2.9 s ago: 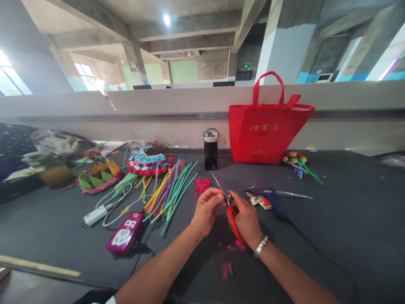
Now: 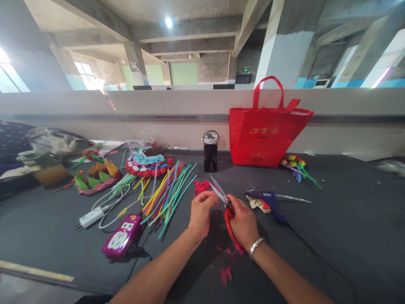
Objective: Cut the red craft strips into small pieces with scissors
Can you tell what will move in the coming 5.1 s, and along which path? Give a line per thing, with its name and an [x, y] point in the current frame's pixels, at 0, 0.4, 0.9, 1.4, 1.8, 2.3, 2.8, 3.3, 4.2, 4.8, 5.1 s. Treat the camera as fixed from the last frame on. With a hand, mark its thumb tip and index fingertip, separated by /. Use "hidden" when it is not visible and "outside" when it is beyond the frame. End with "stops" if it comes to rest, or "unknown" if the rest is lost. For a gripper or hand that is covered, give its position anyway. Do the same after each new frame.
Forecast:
scissors with red and yellow handles: [227, 206] [226, 206] [226, 206] [226, 205] [226, 205] [226, 206] [238, 199] [245, 197] [230, 205] stops
small red craft piece: [216, 196] [213, 194] [214, 194] [213, 193] [215, 193] [215, 193] [218, 192] [229, 204] [218, 190] stops
left hand: [219, 196]/[218, 197] [215, 195]/[215, 198] [217, 196]/[217, 197] [216, 197]/[216, 199] [218, 196]/[216, 197] [217, 196]/[216, 197] [219, 195]/[219, 199] [228, 207]/[229, 209] [220, 194]/[219, 195] stops
right hand: [230, 209]/[226, 197] [229, 210]/[224, 196] [229, 210]/[225, 197] [229, 210]/[224, 197] [230, 209]/[225, 197] [229, 210]/[224, 199] [232, 200]/[232, 193] [232, 200]/[234, 191] [228, 209]/[226, 194] [229, 211]/[225, 197] [230, 211]/[224, 198]

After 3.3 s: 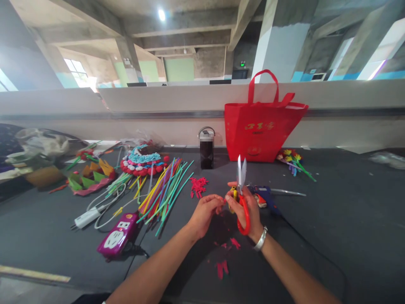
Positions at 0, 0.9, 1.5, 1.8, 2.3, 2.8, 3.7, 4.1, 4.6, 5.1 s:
scissors with red and yellow handles: [240, 193] [226, 201] [223, 203] stops
small red craft piece: [225, 200] [213, 187] stops
left hand: [224, 204]/[225, 205] [216, 191]/[215, 192] stops
right hand: [228, 197]/[229, 188] [224, 205]/[222, 190] [226, 207]/[221, 193] stops

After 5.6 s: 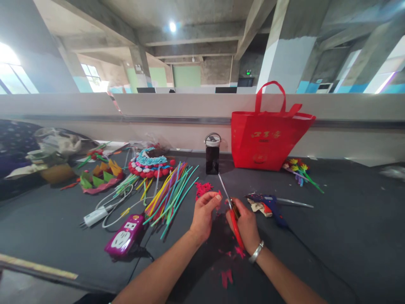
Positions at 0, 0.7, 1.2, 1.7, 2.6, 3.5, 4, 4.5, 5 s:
scissors with red and yellow handles: [231, 208] [242, 204] [250, 197] [249, 195] [248, 194] [245, 194] [245, 194] [252, 197] [256, 193]
small red craft piece: [220, 194] [226, 208] [201, 190] [208, 189] hidden hidden hidden hidden hidden
short red craft strip: [224, 279] [224, 279] [224, 279] [224, 279] [224, 279] [225, 276] [226, 263] [226, 211] [221, 200]
left hand: [221, 197]/[221, 200] [228, 211]/[229, 214] [203, 190]/[202, 194] [205, 193]/[208, 192] [233, 237]/[236, 235] [226, 281]/[219, 282] [219, 271]/[222, 270] [225, 216]/[224, 214] [223, 199]/[225, 201]
right hand: [230, 210]/[226, 200] [232, 204]/[232, 196] [240, 198]/[241, 192] [243, 200]/[242, 192] [242, 199]/[240, 191] [242, 200]/[239, 191] [241, 200]/[238, 191] [242, 196]/[240, 188] [243, 196]/[243, 186]

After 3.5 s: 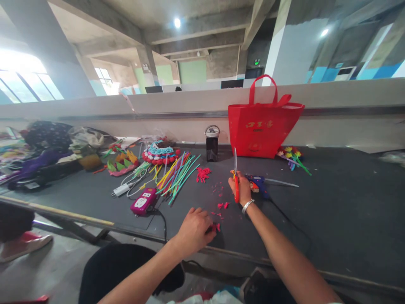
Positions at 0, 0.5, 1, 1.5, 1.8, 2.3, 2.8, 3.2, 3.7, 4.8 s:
scissors with red and yellow handles: [236, 175] [236, 175] [239, 175] [241, 171] [255, 169] [255, 170] [252, 170] [251, 171] [253, 170] [237, 176]
short red craft strip: [213, 226] [214, 217] [216, 183] [214, 177] hidden hidden hidden hidden hidden [224, 180]
left hand: [214, 230]/[210, 231] [209, 222]/[211, 222] [215, 186]/[215, 186] [215, 176]/[218, 179] [224, 194]/[223, 183] [236, 220]/[244, 208] [229, 233]/[238, 208] [236, 203]/[238, 189] [209, 209]/[217, 194] [226, 181]/[225, 183]
right hand: [233, 179]/[232, 172] [232, 179]/[231, 173] [231, 174]/[232, 169] [231, 173]/[232, 166] [242, 169]/[247, 163] [242, 169]/[247, 163] [240, 170]/[244, 165] [240, 171]/[243, 165] [239, 171]/[244, 165] [227, 177]/[228, 170]

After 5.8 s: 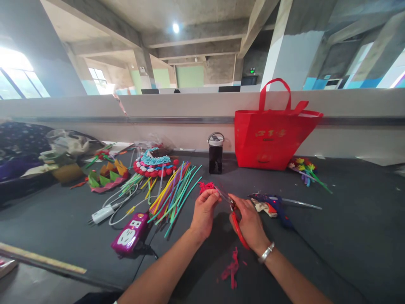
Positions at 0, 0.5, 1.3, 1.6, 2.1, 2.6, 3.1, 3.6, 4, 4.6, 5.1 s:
left hand: [220, 194]/[218, 196] [221, 196]/[220, 198] [221, 197]/[221, 199] [221, 197]/[221, 197] [222, 197]/[223, 199] [223, 198]/[222, 200] [223, 199]/[223, 201] [226, 201]/[224, 202] stops

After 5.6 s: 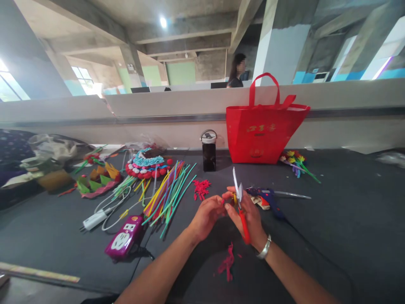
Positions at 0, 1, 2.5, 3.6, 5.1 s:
scissors with red and yellow handles: [240, 204] [240, 201] [223, 207] [224, 208] [243, 195]
short red craft strip: [225, 201] [225, 201] [211, 190] [214, 193] [228, 204]
left hand: [222, 205]/[222, 207] [224, 203]/[224, 204] [213, 193]/[213, 194] [215, 195]/[216, 198] [224, 204]/[224, 204]
right hand: [228, 205]/[228, 193] [230, 201]/[229, 190] [223, 210]/[221, 197] [226, 210]/[222, 198] [232, 198]/[233, 189]

